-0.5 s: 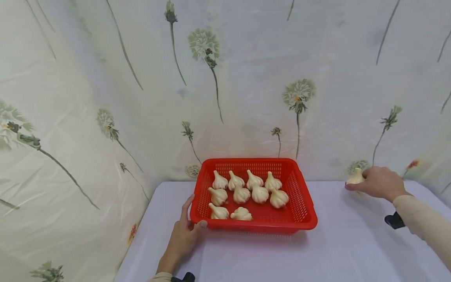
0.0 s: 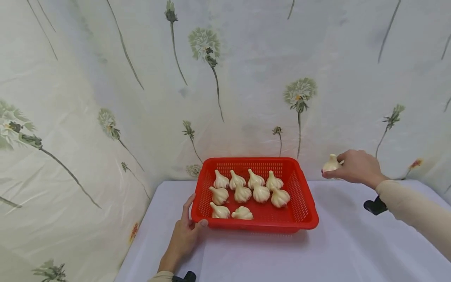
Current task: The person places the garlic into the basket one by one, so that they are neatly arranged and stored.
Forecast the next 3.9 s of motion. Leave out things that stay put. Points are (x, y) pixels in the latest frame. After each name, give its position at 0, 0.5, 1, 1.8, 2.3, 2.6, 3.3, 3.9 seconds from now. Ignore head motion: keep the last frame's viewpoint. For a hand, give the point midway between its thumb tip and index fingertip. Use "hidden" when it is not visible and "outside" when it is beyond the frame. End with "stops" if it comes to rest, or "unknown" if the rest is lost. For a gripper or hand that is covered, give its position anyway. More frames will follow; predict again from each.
white garlic bulb: (332, 164) (303, 165) (280, 183) (264, 202) (264, 209) (265, 210) stops
right hand: (336, 168) (307, 169) (285, 187) (269, 199) (268, 204) (269, 205) (270, 203) (271, 208)

